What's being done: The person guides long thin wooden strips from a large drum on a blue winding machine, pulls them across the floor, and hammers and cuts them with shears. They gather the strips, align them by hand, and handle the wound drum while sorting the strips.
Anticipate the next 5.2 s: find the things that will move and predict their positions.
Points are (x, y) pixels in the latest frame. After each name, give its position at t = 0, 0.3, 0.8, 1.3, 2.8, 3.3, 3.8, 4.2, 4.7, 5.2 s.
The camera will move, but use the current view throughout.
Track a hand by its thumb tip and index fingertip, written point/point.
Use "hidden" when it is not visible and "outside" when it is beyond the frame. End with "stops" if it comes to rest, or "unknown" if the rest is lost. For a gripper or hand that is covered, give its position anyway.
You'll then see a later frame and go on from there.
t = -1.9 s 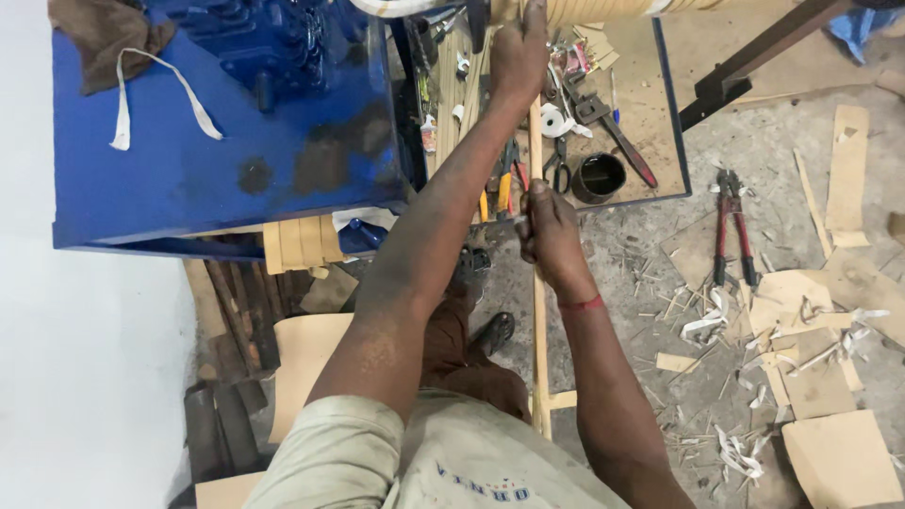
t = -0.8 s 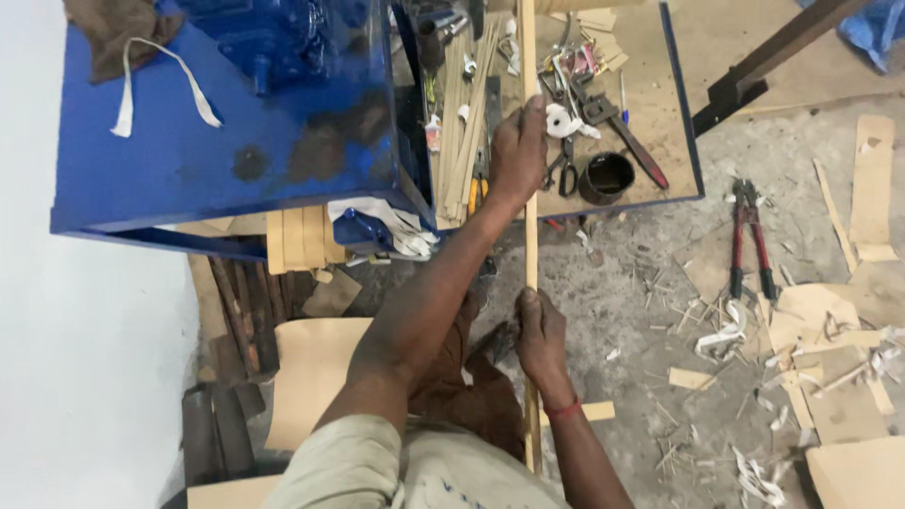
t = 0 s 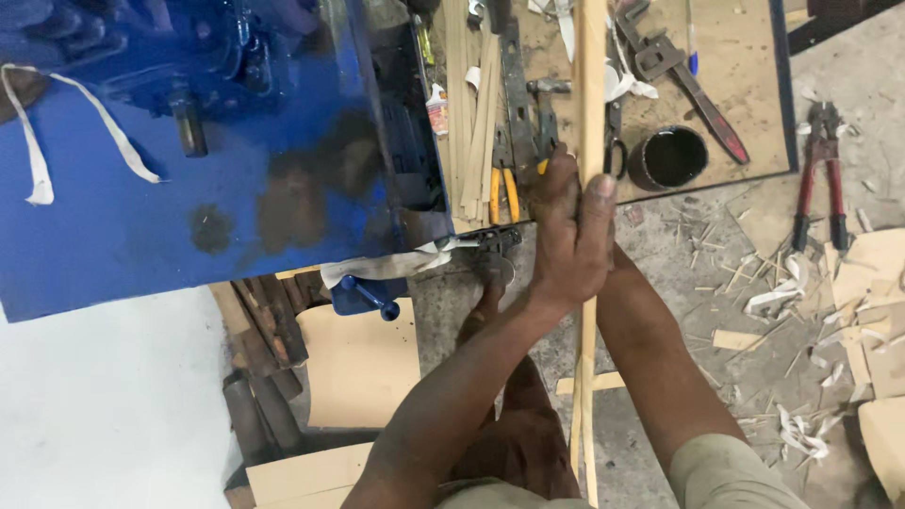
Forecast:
bundle of long thin tan strips: (590, 233) (607, 199) (619, 204) (623, 198) (582, 284) (569, 274) (574, 266) (573, 258) (581, 242) (587, 247)
hammer with yellow and black handle: hidden (642, 250) hidden hidden (566, 162) stops
left hand: (600, 183)/(606, 185) (620, 182)/(626, 192) (632, 172)/(641, 162) (635, 168)/(637, 183) (592, 223)/(602, 241) (583, 157)/(593, 190) (582, 248)/(597, 246) (582, 250)/(583, 256) (591, 101)/(593, 143) (598, 252)/(609, 263)
right hand: (561, 157)/(552, 162) (616, 164)/(616, 163) outside outside (585, 349)/(566, 367) (573, 344)/(555, 357) (578, 352)/(560, 371) (578, 357)/(562, 378) (591, 267)/(566, 299) (596, 373)/(573, 386)

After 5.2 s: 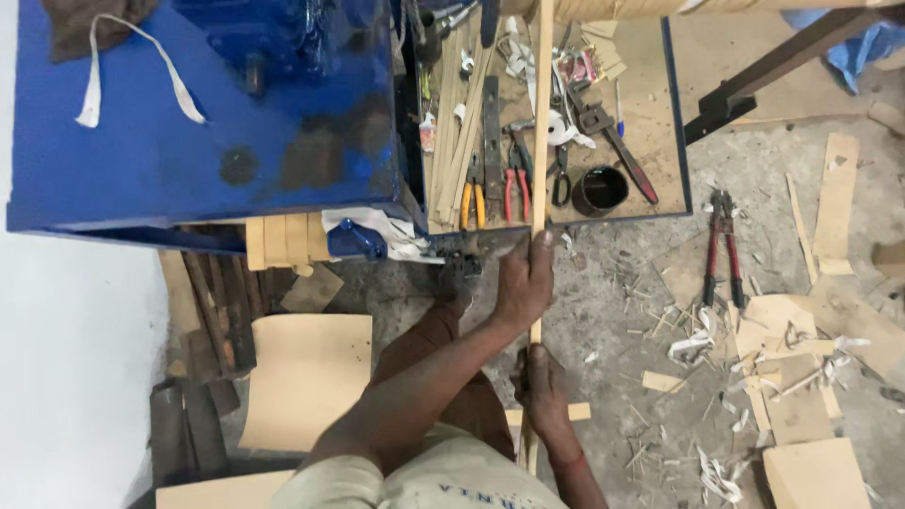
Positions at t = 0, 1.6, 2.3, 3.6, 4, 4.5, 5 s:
bundle of long thin tan strips: (539, 233) hidden (544, 131) (562, 115) (566, 116) (560, 132) (566, 163)
hammer with yellow and black handle: (525, 158) (525, 158) (570, 223) hidden outside outside outside
right hand: (539, 348)/(519, 363) (568, 166)/(553, 179) (549, 178)/(548, 175) outside outside outside outside

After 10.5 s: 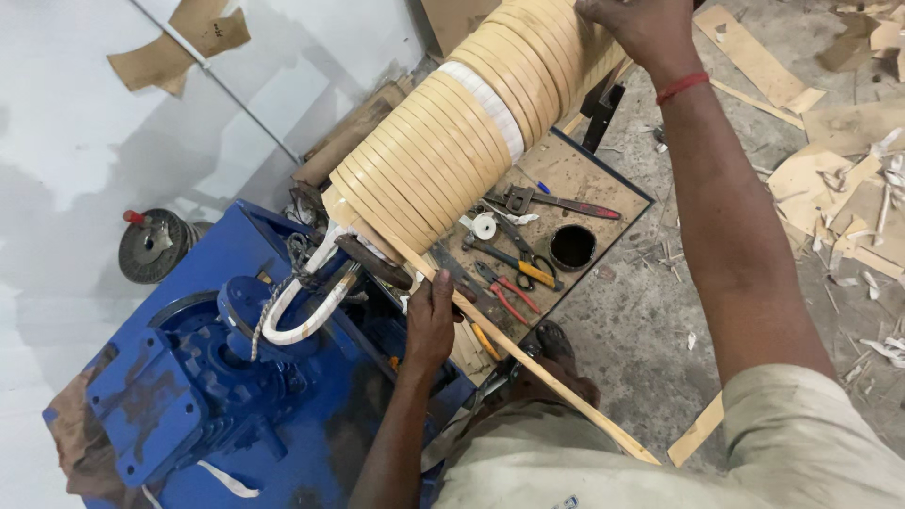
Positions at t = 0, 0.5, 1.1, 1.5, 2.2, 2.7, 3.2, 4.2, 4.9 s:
bundle of long thin tan strips: (502, 339) (498, 340) (500, 337) (500, 333) (498, 329) (500, 328) (500, 323) (499, 314) (501, 311)
left hand: (442, 272)/(463, 291) (445, 271)/(465, 291) (446, 269)/(469, 288) (449, 267)/(467, 285) (452, 267)/(468, 283) (452, 265)/(464, 271) (453, 262)/(465, 281) (459, 258)/(471, 276) (462, 255)/(474, 274)

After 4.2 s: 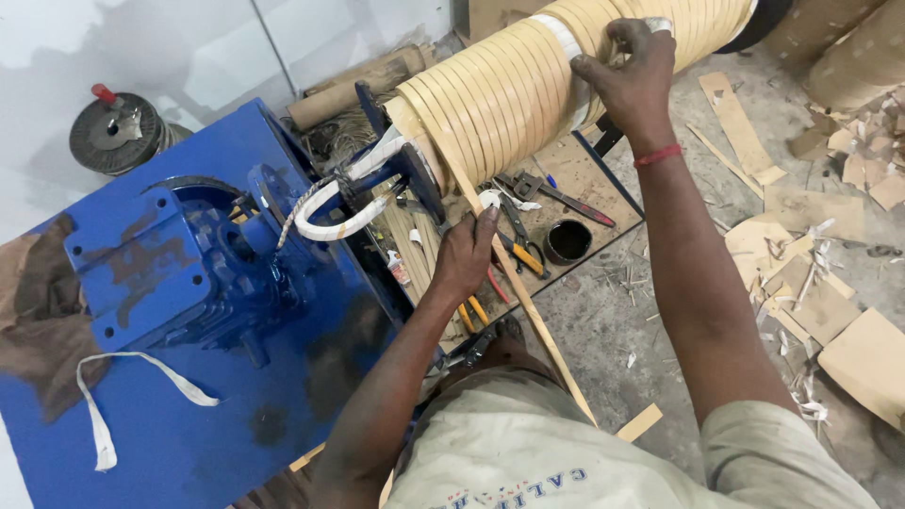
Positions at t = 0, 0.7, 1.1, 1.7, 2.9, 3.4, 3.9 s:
bundle of long thin tan strips: (512, 276) (513, 275) (513, 272) (515, 269) (520, 270) (525, 271) (534, 272)
left hand: (492, 211)/(491, 236) (493, 211)/(493, 235) (495, 209)/(493, 229) (497, 207)/(498, 230) (502, 206)/(502, 221) (507, 204)/(509, 217) (515, 197)/(516, 213)
right hand: (580, 67)/(610, 34) (567, 65)/(585, 42) (561, 68)/(589, 41) (550, 77)/(588, 42) (529, 94)/(582, 50) (520, 101)/(578, 60) (511, 94)/(526, 68)

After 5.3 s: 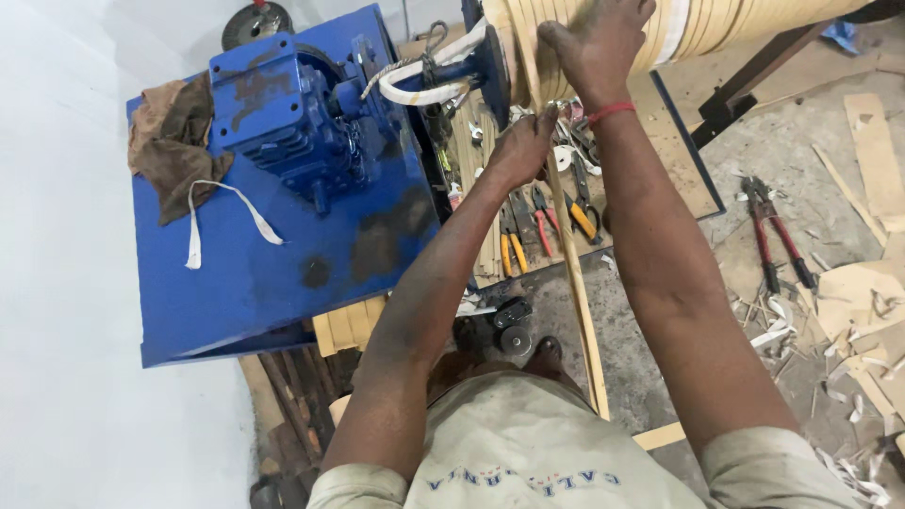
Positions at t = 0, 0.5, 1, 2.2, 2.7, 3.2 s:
bundle of long thin tan strips: (567, 240) (579, 236) (583, 296) (542, 292) (573, 343) (588, 410)
left hand: (551, 107)/(544, 131) (566, 118)/(560, 128) (547, 145)/(551, 155) unknown
right hand: (540, 29)/outside (532, 17)/outside (629, 338)/(615, 351) (566, 382)/(559, 387) (570, 378)/(581, 376) (618, 432)/(582, 453)

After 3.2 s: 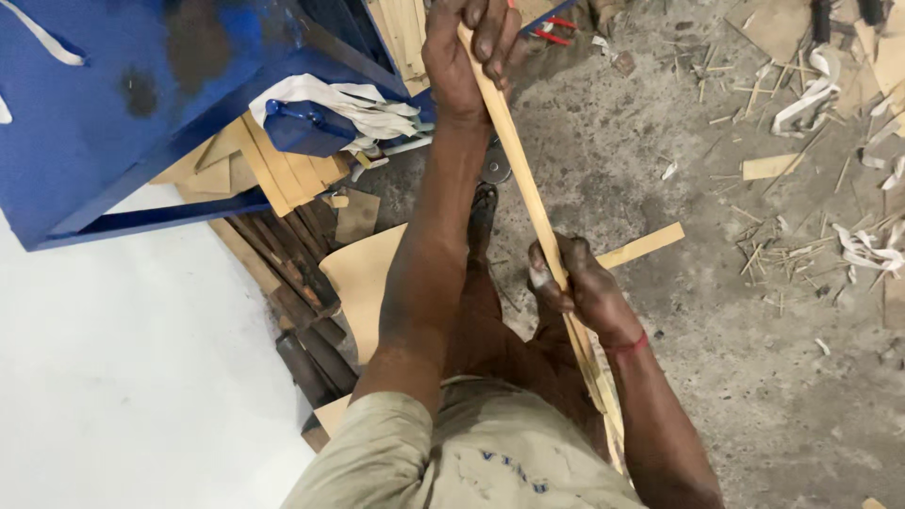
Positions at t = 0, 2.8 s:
bundle of long thin tan strips: (534, 205) (565, 233)
left hand: outside/(471, 32) (533, 166)/(554, 152)
right hand: (575, 225)/(535, 258) (571, 282)/(581, 277)

